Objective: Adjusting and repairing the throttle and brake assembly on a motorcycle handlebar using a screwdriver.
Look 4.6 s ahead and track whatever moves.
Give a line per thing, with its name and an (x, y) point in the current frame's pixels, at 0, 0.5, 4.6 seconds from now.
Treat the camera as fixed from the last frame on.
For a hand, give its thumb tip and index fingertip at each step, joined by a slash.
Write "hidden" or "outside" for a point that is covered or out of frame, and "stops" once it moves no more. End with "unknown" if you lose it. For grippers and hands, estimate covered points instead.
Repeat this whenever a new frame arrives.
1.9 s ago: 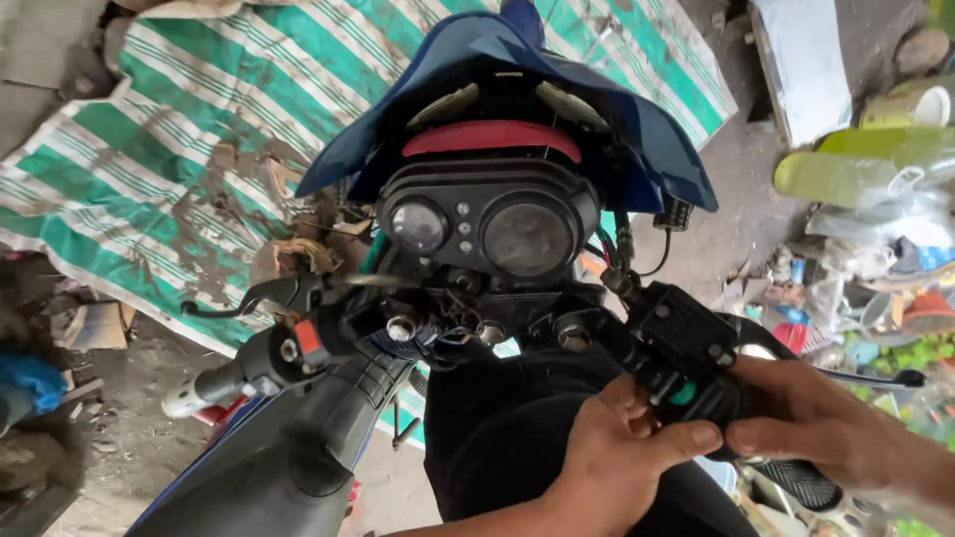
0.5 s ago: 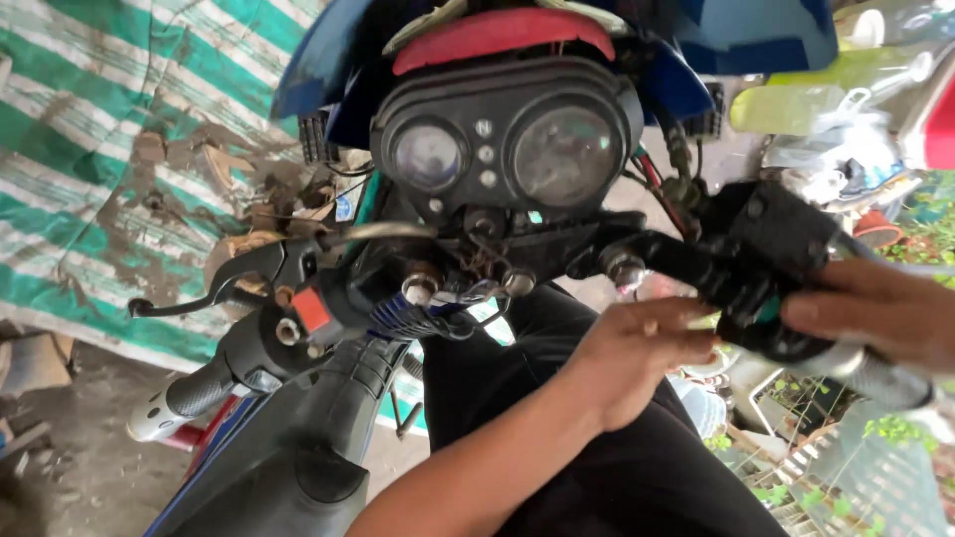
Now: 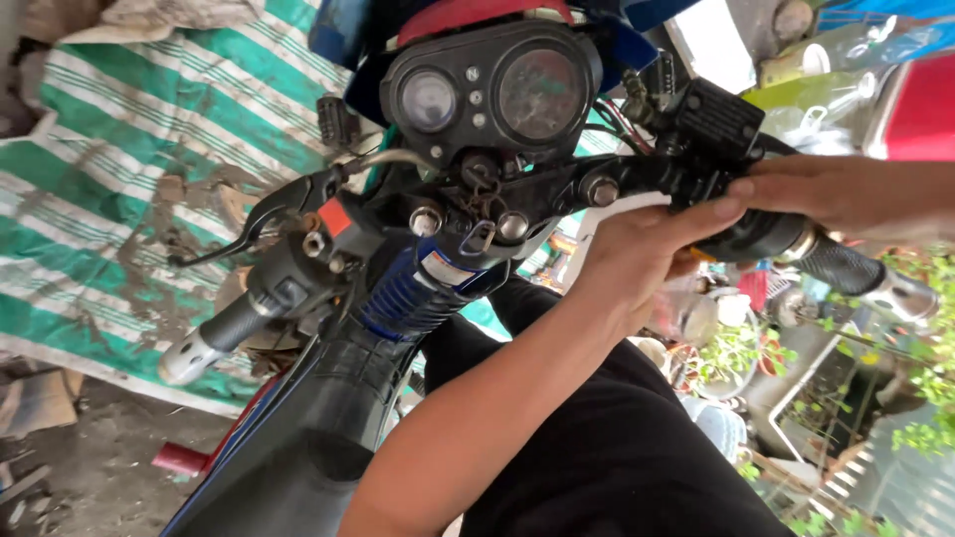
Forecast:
motorcycle handlebar with black throttle grip and switch housing: (742, 231) (741, 222) (712, 150)
left hand: (735, 201)/(681, 232) (746, 200)/(708, 227) outside
right hand: (737, 185)/(725, 200) (732, 203)/(686, 218) (714, 129)/(681, 155)

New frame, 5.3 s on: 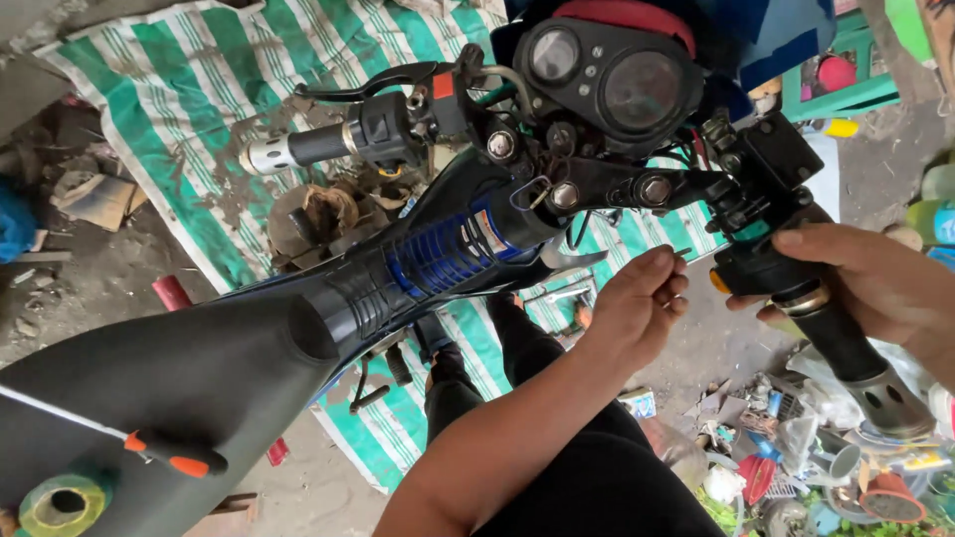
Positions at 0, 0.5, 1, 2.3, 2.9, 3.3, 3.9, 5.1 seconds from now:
small metal screw: (683, 254) (706, 264) hidden hidden hidden hidden hidden hidden
left hand: (666, 256)/(672, 261) (691, 260)/(701, 270) (700, 261)/(715, 258) (701, 268)/(714, 262) (706, 263)/(716, 256) (700, 263)/(713, 242) (702, 263)/(705, 272) (708, 265)/(711, 257)

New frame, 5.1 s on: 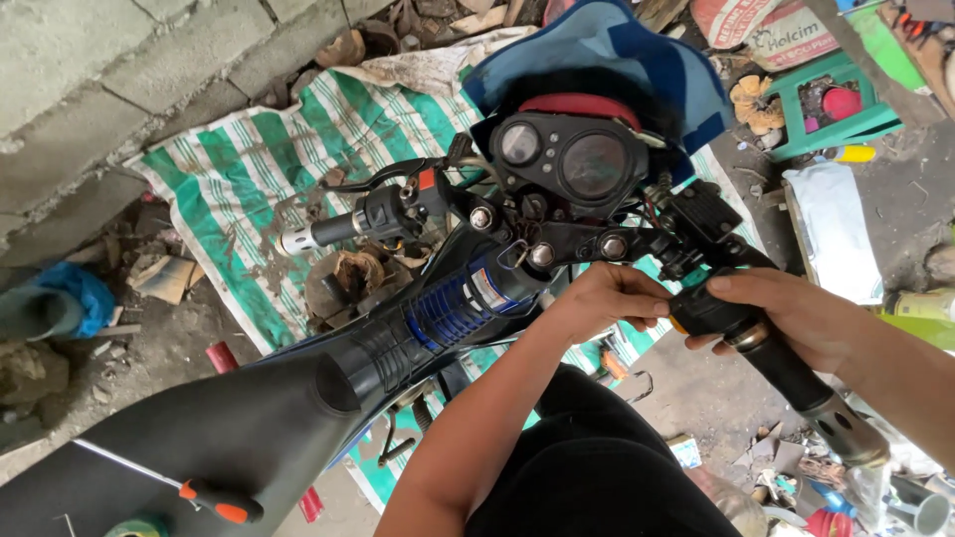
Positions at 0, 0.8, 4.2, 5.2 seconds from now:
left hand: (665, 309)/(672, 301) (647, 299)/(654, 287) (175, 534)/(173, 529) (675, 309)/(674, 309)
right hand: (712, 282)/(684, 305) (693, 281)/(680, 309) unknown

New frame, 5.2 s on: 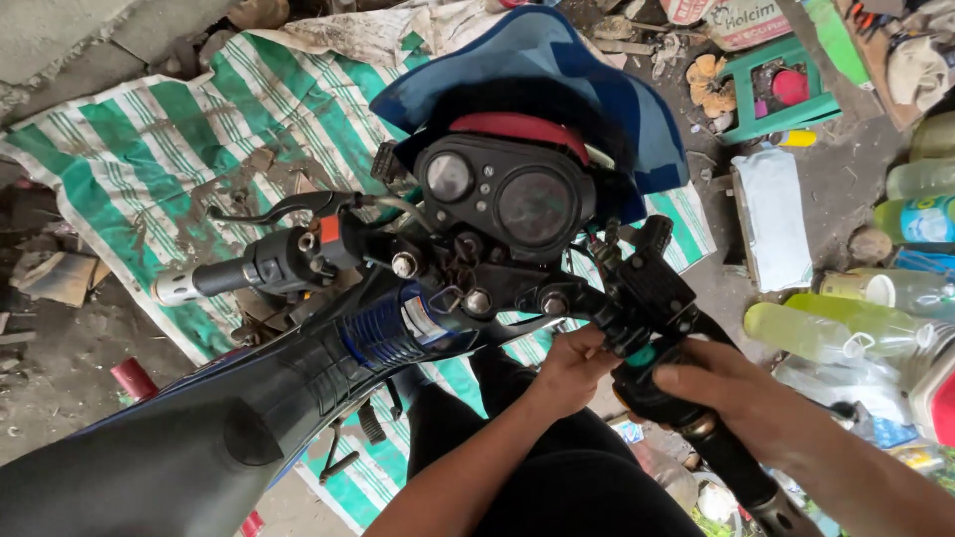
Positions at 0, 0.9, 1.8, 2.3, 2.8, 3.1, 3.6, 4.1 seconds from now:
motorcycle handlebar with black throttle grip and switch housing: (660, 388) (659, 391) (663, 407) (661, 411) (659, 406) (660, 398) (659, 386) (659, 383)
left hand: (623, 352)/(623, 352) (611, 356)/(571, 370) (605, 368)/(573, 370) (599, 381)/(570, 381) (587, 389)/(560, 390) (593, 378)/(568, 378) (603, 381)/(588, 377) (608, 353)/(585, 344)
right hand: (659, 373)/(629, 369) (656, 377)/(628, 370) (654, 398)/(656, 410) (652, 402)/(651, 411) (650, 398)/(654, 411) (651, 390)/(648, 406) (655, 377)/(624, 362) (653, 367)/(627, 361)

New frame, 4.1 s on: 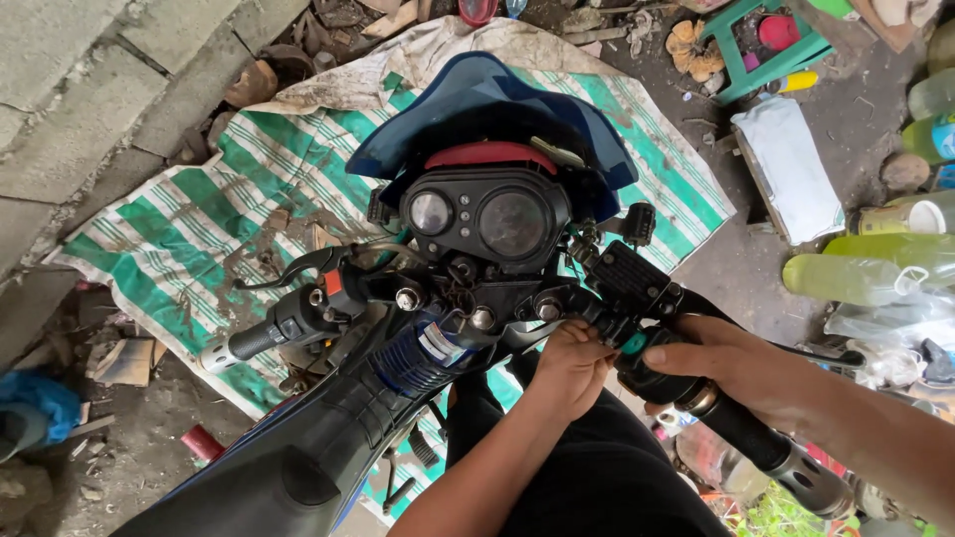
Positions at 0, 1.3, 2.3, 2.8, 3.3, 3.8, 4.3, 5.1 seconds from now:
motorcycle handlebar with black throttle grip and switch housing: (660, 368) (655, 364) (661, 366) (661, 357) (664, 316) (663, 323) (662, 329) (671, 324)
long screwdriver with orange and black handle: hidden hidden hidden outside outside outside (536, 374) (556, 329)
left hand: (619, 344)/(595, 341) (623, 339)/(608, 323) (623, 345)/(593, 336) (624, 329)/(605, 320) (349, 504)/(319, 502) outside (526, 386)/(527, 378) (534, 337)/(547, 324)
right hand: (649, 355)/(628, 352) (647, 351)/(627, 356) (652, 352)/(633, 350) (650, 336)/(637, 343) (653, 288)/(631, 322) unknown

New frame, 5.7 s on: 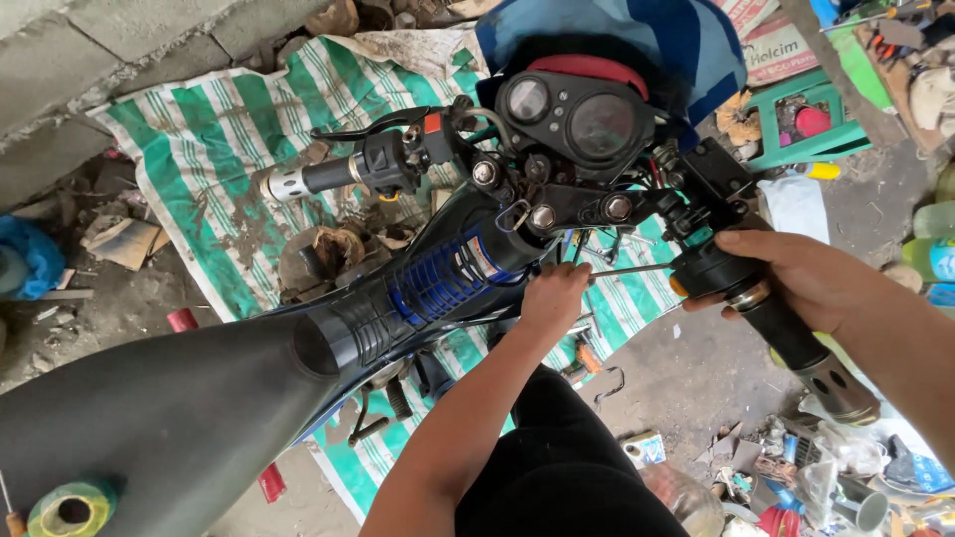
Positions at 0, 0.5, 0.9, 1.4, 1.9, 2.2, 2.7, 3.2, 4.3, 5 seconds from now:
long screwdriver with orange and black handle: (597, 274) (602, 281) (597, 283) (602, 287) (602, 285) (603, 294) stops
left hand: (584, 279)/(585, 273) (587, 288)/(597, 279) (594, 307)/(587, 283) (599, 311)/(607, 284) (598, 303)/(603, 279) (583, 305)/(601, 294) (600, 316)/(600, 294) (600, 308)/(599, 299) (595, 309)/(606, 301) (603, 311)/(596, 300)

